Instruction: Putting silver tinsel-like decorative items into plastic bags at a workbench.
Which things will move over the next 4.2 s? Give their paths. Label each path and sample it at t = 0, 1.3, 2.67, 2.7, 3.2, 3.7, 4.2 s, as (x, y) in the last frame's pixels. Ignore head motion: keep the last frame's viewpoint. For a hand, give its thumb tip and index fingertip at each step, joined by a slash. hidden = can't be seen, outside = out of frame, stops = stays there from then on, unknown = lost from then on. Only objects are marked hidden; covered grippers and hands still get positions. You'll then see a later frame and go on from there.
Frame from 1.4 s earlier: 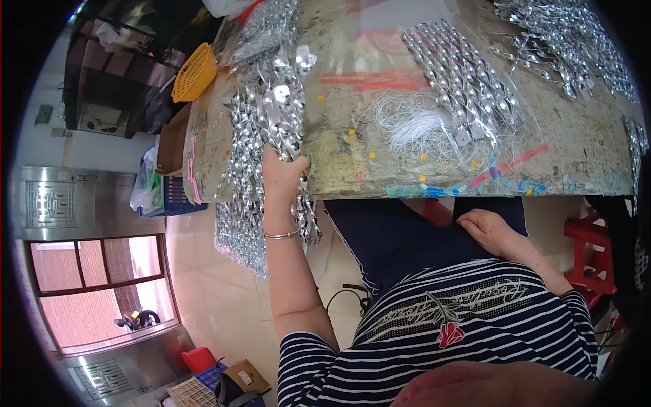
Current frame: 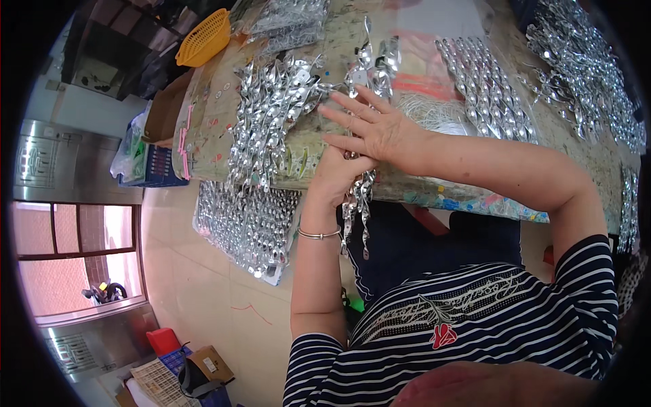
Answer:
bunch of silver twisted strips: (363, 148) (348, 158) (405, 6) (405, 5) (439, 5) (517, 57) (503, 115)
left hand: (376, 159)/(378, 140) (293, 173)/(325, 155) (287, 125)/(291, 95) (286, 125)/(290, 95) (267, 120)/(267, 92) (285, 112)/(274, 91) (332, 118)/(319, 92)
right hand: (373, 149)/(326, 132) (364, 145)/(326, 129) outside outside outside outside (493, 152)/(469, 125)

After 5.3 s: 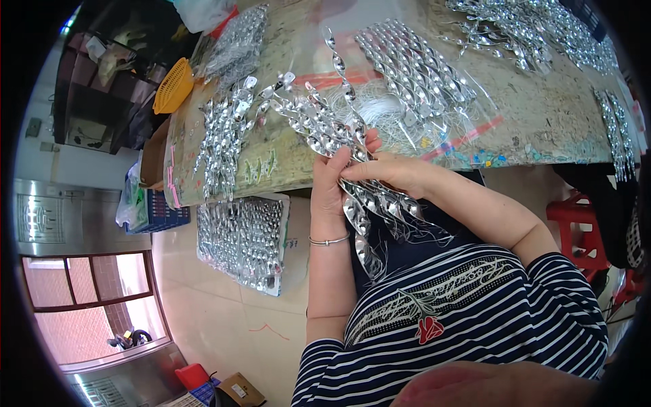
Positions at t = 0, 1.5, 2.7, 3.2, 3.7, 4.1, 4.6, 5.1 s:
bunch of silver twisted strips: (351, 163) (341, 154) (354, 166) (357, 164) (337, 157) (362, 161) (370, 165) (367, 166)
left hand: (342, 144)/(350, 127) (345, 133)/(343, 121) (362, 146)/(356, 129) (369, 145)/(368, 128) (329, 129)/(325, 125) (362, 135)/(354, 127) (354, 145)/(357, 136) (354, 151)/(350, 142)
right hand: (345, 172)/(336, 170) (318, 64)/(310, 81) (365, 185)/(366, 173) (314, 65)/(303, 75) (351, 204)/(348, 140) (367, 186)/(361, 149) (384, 181)/(371, 168) (393, 183)/(380, 172)

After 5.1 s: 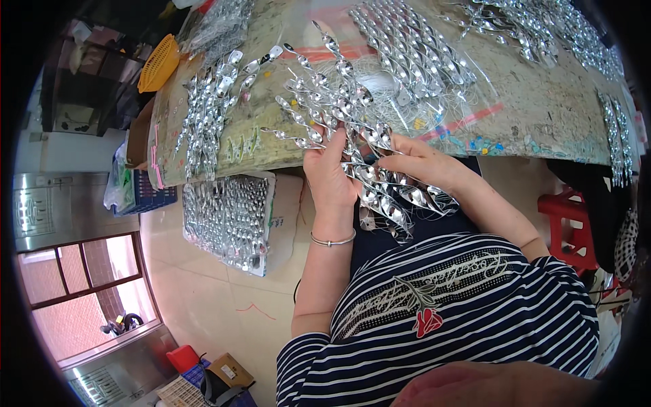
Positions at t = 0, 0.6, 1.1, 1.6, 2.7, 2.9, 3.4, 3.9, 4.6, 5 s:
left hand: (342, 130)/(338, 120) (340, 127)/(340, 118) (358, 143)/(342, 121) (345, 140)/(333, 126) (345, 136)/(336, 119) (344, 137)/(333, 121) (335, 131)/(329, 118) stops
right hand: (383, 166)/(370, 153) (386, 153)/(369, 142) (388, 152)/(377, 153) (392, 151)/(382, 151) (394, 151)/(380, 142) (393, 152)/(379, 143) (395, 150)/(379, 137) stops

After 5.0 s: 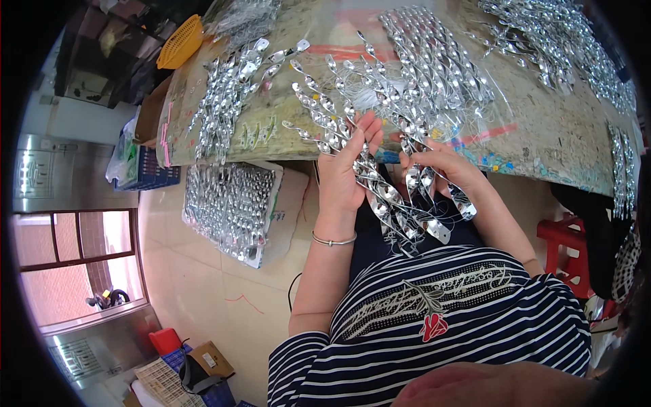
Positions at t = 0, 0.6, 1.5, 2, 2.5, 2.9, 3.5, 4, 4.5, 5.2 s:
bunch of silver twisted strips: (381, 155) (376, 157) (375, 159) (372, 152) (370, 155) (372, 156) (394, 141) (418, 155) (491, 157) (515, 219)
left hand: (359, 130)/(357, 114) (356, 134)/(349, 120) (376, 138)/(364, 120) (373, 128)/(359, 108) (350, 137)/(341, 83) (370, 124)/(347, 88) (390, 110)/(359, 80) (403, 118)/(393, 92) (467, 144)/(466, 118) (466, 106)/(471, 97)
right hand: (414, 159)/(400, 142) (409, 159)/(396, 148) (378, 179)/(378, 176) (364, 203)/(373, 182) (373, 207)/(376, 199) (381, 199)/(377, 170) (388, 179)/(377, 124) (419, 194)/(411, 172) (484, 184)/(480, 155) (513, 241)/(505, 219)

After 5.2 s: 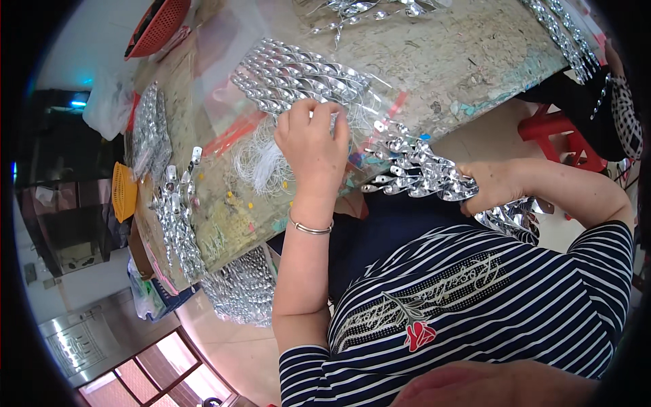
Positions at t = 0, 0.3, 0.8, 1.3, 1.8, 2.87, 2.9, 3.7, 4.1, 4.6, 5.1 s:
bunch of silver twisted strips: (460, 186) (448, 174) (435, 143) (433, 142) (435, 127) (388, 123) (382, 121) (319, 98) (308, 98) (303, 113) (303, 113)
clear plastic bag with red seal strip: (315, 86) (313, 81) (309, 87) (308, 83) (313, 89) (315, 94) (313, 94) (313, 97) (310, 99) (311, 104) (316, 105)
left hand: (338, 120)/(333, 111) (323, 108)/(321, 101) (321, 122)/(324, 111) (323, 113)/(331, 100) (320, 120)/(321, 107) (361, 114)/(371, 98) (363, 112)/(373, 99) (349, 112)/(356, 100) (326, 122)/(325, 113) (321, 139)/(321, 130) (321, 150)/(323, 141)
right hand: (466, 213)/(452, 191) (457, 203)/(441, 185) (447, 172)/(436, 151) (446, 171)/(432, 154) (440, 158)/(434, 134) (393, 152)/(388, 136) (388, 148)/(388, 132) (310, 93)/(304, 74) (285, 107)/(287, 73) (395, 161)/(377, 121) (420, 155)/(412, 121)

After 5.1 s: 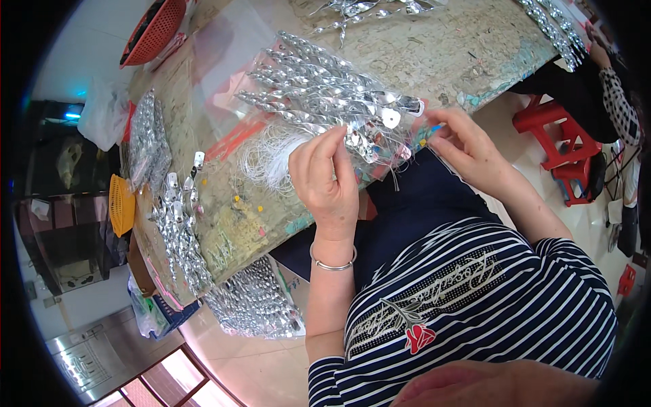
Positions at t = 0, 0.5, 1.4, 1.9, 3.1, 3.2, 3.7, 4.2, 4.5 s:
bunch of silver twisted strips: (331, 100) (317, 98) (321, 100) (316, 99) (329, 101) (329, 101) (319, 100) (311, 99) (310, 97)
left hand: (339, 141)/(343, 131) (340, 141)/(344, 130) (337, 154)/(331, 139) (333, 154)/(331, 140) (352, 148)/(352, 137) stops
right hand: (435, 143)/(425, 111) (359, 117)/(350, 113) (362, 135)/(352, 115) (364, 160)/(353, 147) (396, 165)/(397, 146) (390, 158)/(392, 143) (377, 142)/(376, 125) (373, 133)/(364, 106) (365, 111)/(356, 92)

